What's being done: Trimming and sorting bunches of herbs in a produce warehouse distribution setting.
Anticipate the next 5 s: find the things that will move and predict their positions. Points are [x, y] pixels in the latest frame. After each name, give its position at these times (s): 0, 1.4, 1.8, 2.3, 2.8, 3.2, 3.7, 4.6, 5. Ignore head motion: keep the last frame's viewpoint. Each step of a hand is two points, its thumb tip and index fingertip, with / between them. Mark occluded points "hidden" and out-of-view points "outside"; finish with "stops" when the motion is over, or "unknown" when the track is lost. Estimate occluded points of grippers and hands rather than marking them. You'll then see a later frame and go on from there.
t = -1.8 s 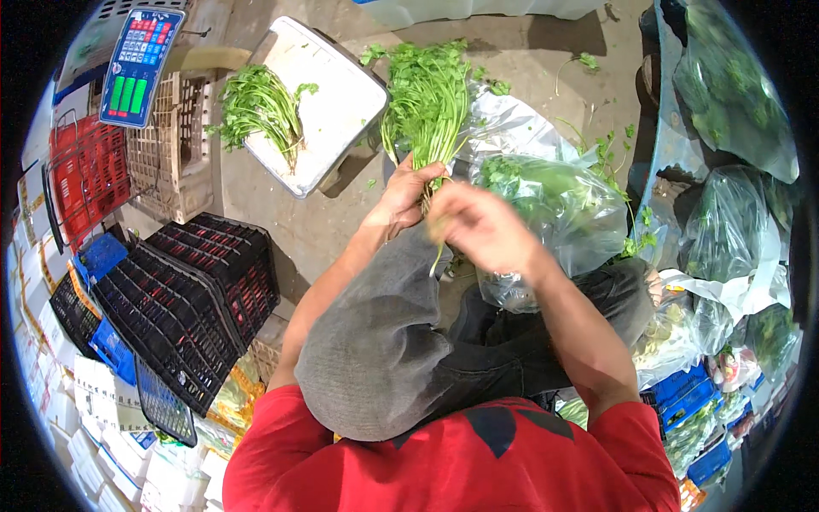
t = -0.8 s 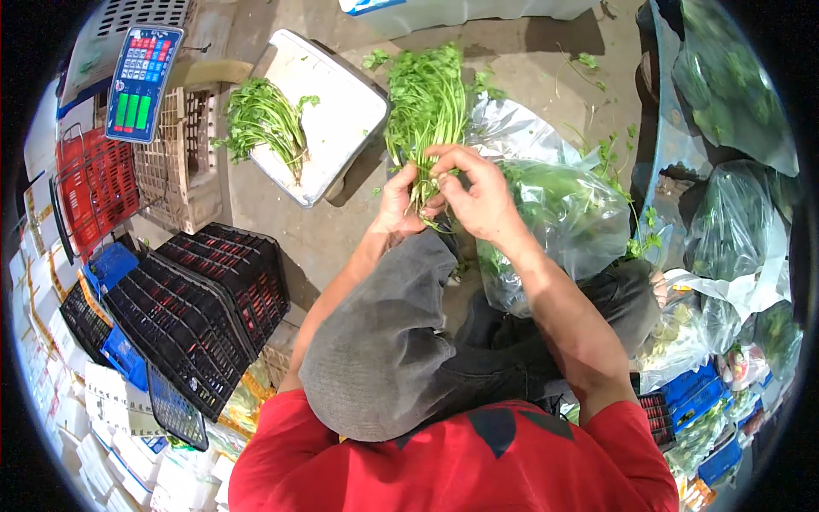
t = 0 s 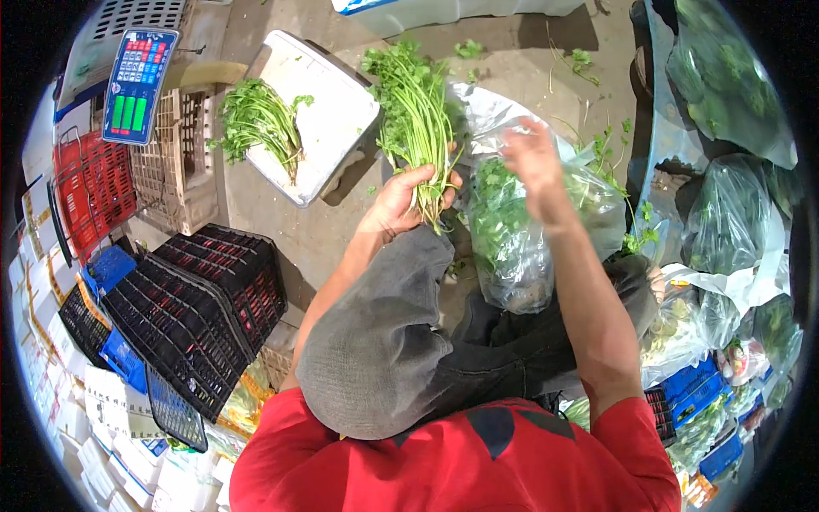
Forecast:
left hand: [436, 164]/[457, 150] [419, 154]/[430, 157] [435, 167]/[436, 159] [445, 180]/[436, 171] [430, 174]/[433, 164] [420, 166]/[424, 149] [425, 168]/[428, 160] [423, 161]/[420, 155] [424, 165]/[418, 160]
right hand: [510, 130]/[514, 124] [435, 212]/[435, 211] [470, 135]/[475, 127] [444, 117]/[449, 101] [451, 116]/[459, 103] [473, 116]/[476, 115] [485, 122]/[484, 122] [452, 174]/[453, 171] [492, 155]/[488, 150]

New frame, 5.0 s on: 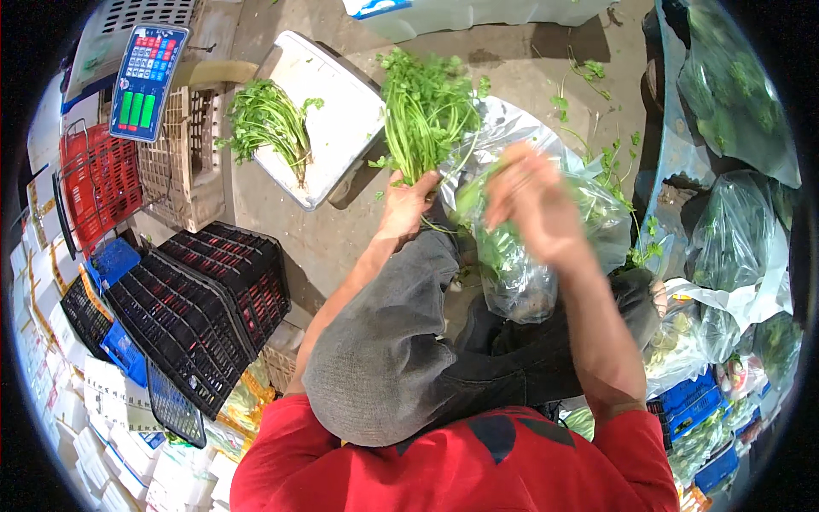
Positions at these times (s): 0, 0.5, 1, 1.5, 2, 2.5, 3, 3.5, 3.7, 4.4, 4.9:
bunch of green cilantro: [422, 120] [426, 124] [432, 120] [437, 119] [440, 124] [442, 122] [444, 119] [442, 118] [439, 122] [441, 127] [437, 129]
left hand: [433, 172]/[427, 167] [441, 177]/[436, 174] [432, 169]/[436, 164] [449, 174]/[446, 164] [446, 187]/[440, 174] [456, 187]/[448, 166] [434, 163]/[436, 165] [446, 176]/[447, 172] [445, 178]/[441, 165] [445, 185]/[444, 170] [433, 176]/[437, 167]
right hand: [502, 167]/[499, 161] [442, 109]/[447, 104] [488, 118]/[484, 118] [414, 235]/[419, 231] [530, 108]/[535, 95] [453, 141]/[460, 143] [463, 174]/[464, 168] [453, 236]/[452, 226] [565, 151]/[564, 142] [467, 147]/[482, 134] [462, 142]/[465, 147]

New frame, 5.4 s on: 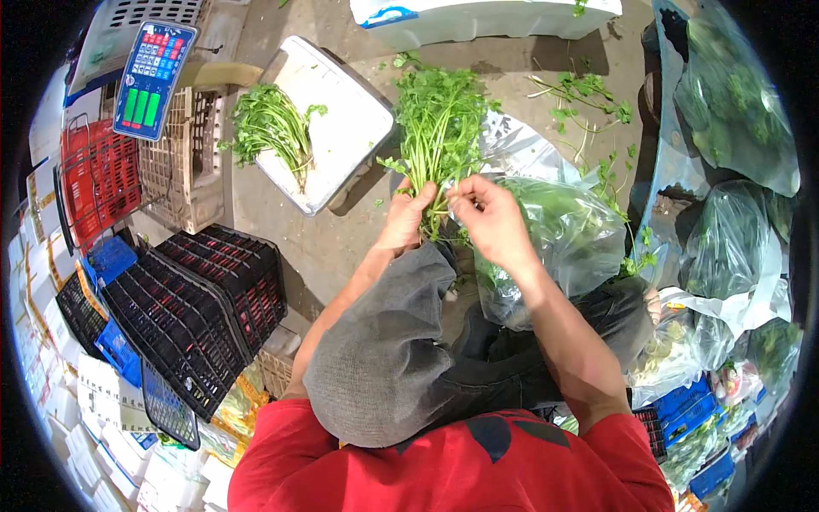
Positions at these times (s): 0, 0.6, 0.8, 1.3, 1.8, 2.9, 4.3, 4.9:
bunch of green cilantro: [439, 136] [441, 136] [432, 137] [440, 138] [439, 136] [458, 146] [467, 144] [476, 156]
left hand: [437, 181]/[434, 171] [443, 190]/[439, 179] [441, 193]/[440, 183] [437, 189]/[434, 176] [427, 190]/[424, 176] [458, 220]/[443, 204] [442, 212]/[432, 196] [432, 190]/[425, 193]
right hand: [461, 201]/[457, 192] [503, 121]/[500, 113] [455, 122]/[454, 114] [460, 126]/[459, 126] [469, 156]/[485, 162] [452, 171]/[445, 173] [461, 157]/[432, 162] [468, 167]/[441, 163]

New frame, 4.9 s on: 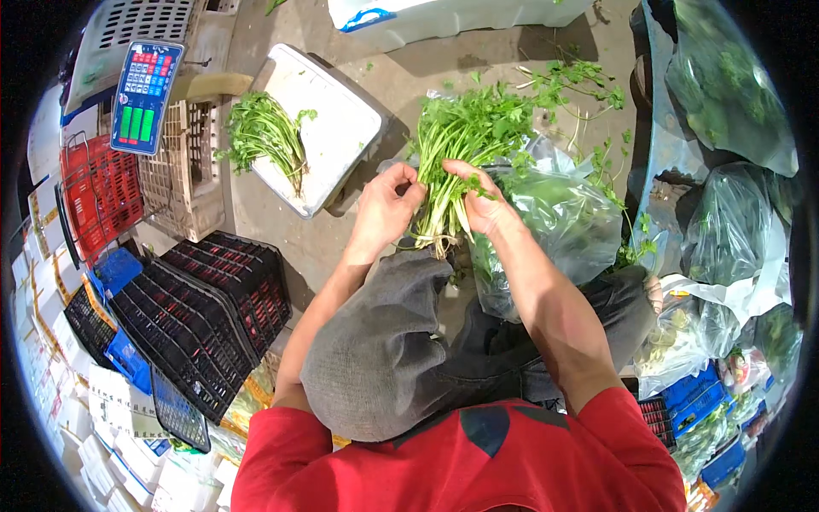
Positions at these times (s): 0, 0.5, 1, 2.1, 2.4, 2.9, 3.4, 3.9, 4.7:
bunch of green cilantro: [461, 151] [438, 146] [435, 151] [421, 143] [421, 142] [415, 144] [445, 141] [444, 143] [434, 151]
left hand: [418, 188]/[412, 191] [413, 167]/[435, 172] [427, 176]/[439, 177] [431, 176]/[422, 150] [414, 165]/[420, 154] [425, 183]/[415, 159] [441, 189]/[435, 162] [442, 181]/[443, 162] [418, 167]/[449, 173]
right hand: [453, 163]/[427, 160] [432, 151]/[443, 153] [479, 116]/[498, 103] [489, 142]/[488, 127] [456, 172]/[452, 157] [558, 138]/[560, 117] [455, 163]/[452, 153] [438, 161]/[447, 153] [448, 138]/[459, 125]

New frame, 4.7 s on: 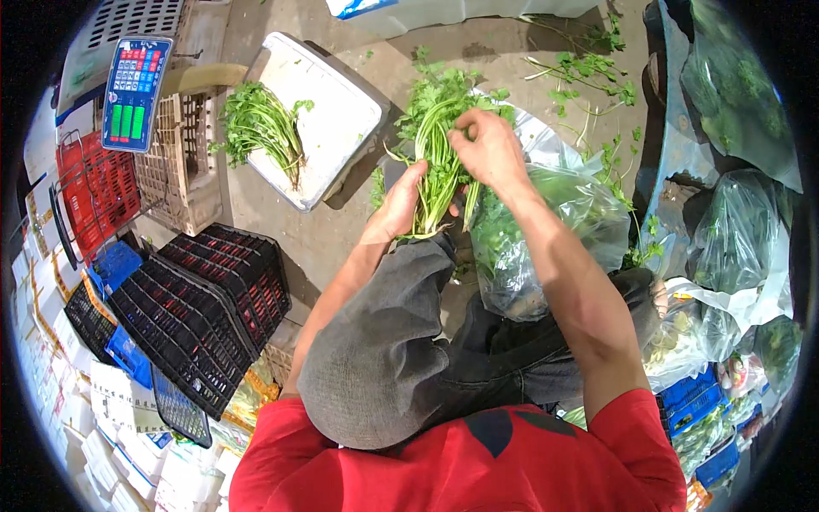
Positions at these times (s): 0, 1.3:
left hand: [425, 160]/[457, 167] [426, 174]/[439, 175]
right hand: [457, 131]/[469, 117] [439, 201]/[439, 192]

